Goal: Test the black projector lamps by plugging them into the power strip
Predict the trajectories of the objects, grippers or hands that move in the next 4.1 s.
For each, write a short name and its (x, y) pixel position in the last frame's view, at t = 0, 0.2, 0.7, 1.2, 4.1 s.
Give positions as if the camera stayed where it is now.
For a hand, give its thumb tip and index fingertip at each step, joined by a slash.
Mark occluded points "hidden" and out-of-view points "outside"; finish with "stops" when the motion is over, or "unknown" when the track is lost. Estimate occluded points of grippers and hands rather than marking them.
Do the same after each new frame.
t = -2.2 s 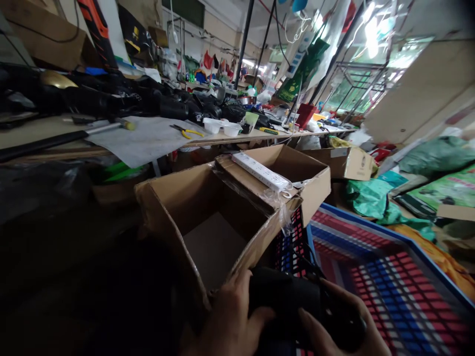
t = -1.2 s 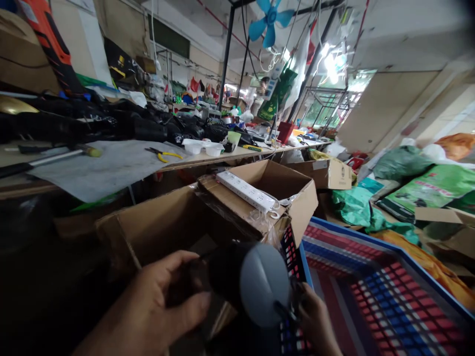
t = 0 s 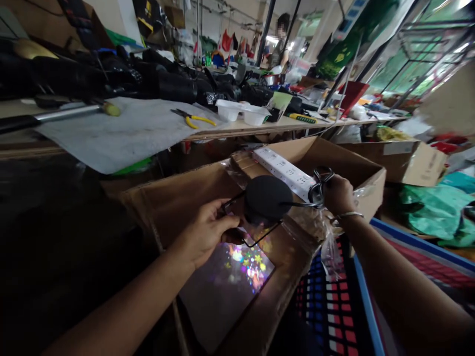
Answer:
black projector lamp: (265, 203) (267, 202) (264, 198) (268, 200) outside
left hand: (249, 220)/(244, 208) (246, 217)/(242, 206) (235, 216)/(231, 201) (235, 217)/(234, 203) unknown
right hand: (320, 179)/(317, 178) (319, 179)/(318, 177) (321, 181)/(319, 177) (321, 183)/(318, 176) outside

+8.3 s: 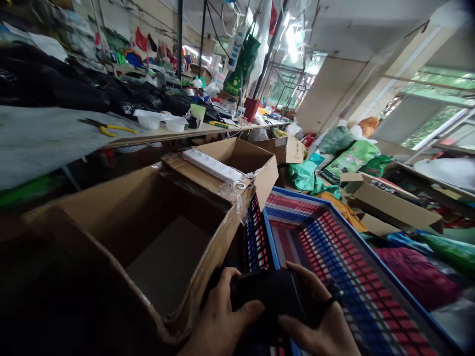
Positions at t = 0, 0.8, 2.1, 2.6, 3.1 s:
black projector lamp: (269, 299) (243, 279) (187, 187) (196, 185) (184, 174)
left hand: (261, 298)/(243, 276) (233, 270)/(225, 261) (165, 185)/(159, 189) (176, 189)/(172, 191) (168, 186)/(164, 186)
right hand: (282, 317)/(287, 266) (270, 321)/(272, 290) (235, 162)/(235, 163) (232, 167)/(232, 168) unknown

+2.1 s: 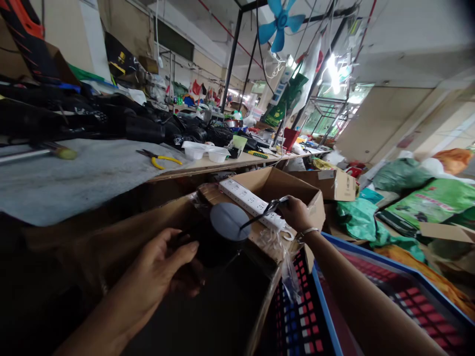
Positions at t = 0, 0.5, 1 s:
black projector lamp: (223, 234) (233, 230) (225, 223)
left hand: (202, 244)/(193, 241) (213, 243)/(207, 242) (204, 236)/(198, 235)

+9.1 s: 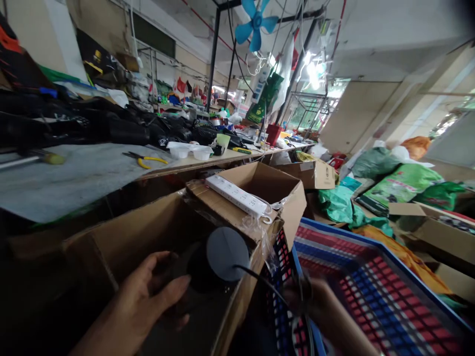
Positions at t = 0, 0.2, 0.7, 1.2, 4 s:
black projector lamp: (219, 260) (215, 230) (213, 222) (222, 213) outside
left hand: (197, 274)/(179, 256) (195, 241)/(186, 234) (194, 233)/(186, 231) (200, 230)/(197, 224) outside
right hand: (281, 279)/(281, 275) (266, 200)/(265, 203) (255, 197)/(253, 199) (252, 200)/(253, 199) outside

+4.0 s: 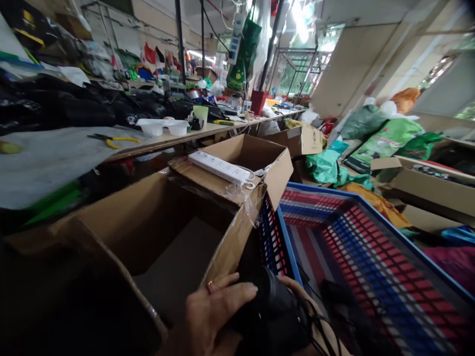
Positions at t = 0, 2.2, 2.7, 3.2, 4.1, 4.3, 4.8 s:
black projector lamp: hidden (292, 276) (320, 276) (303, 303) (240, 256) (222, 239) (186, 193)
right hand: (286, 320)/(276, 280) (290, 289)/(293, 291) (341, 290)/(350, 313) (341, 346)/(317, 263) (296, 342)/(295, 328) (305, 291)/(299, 283) (245, 162)/(242, 163)

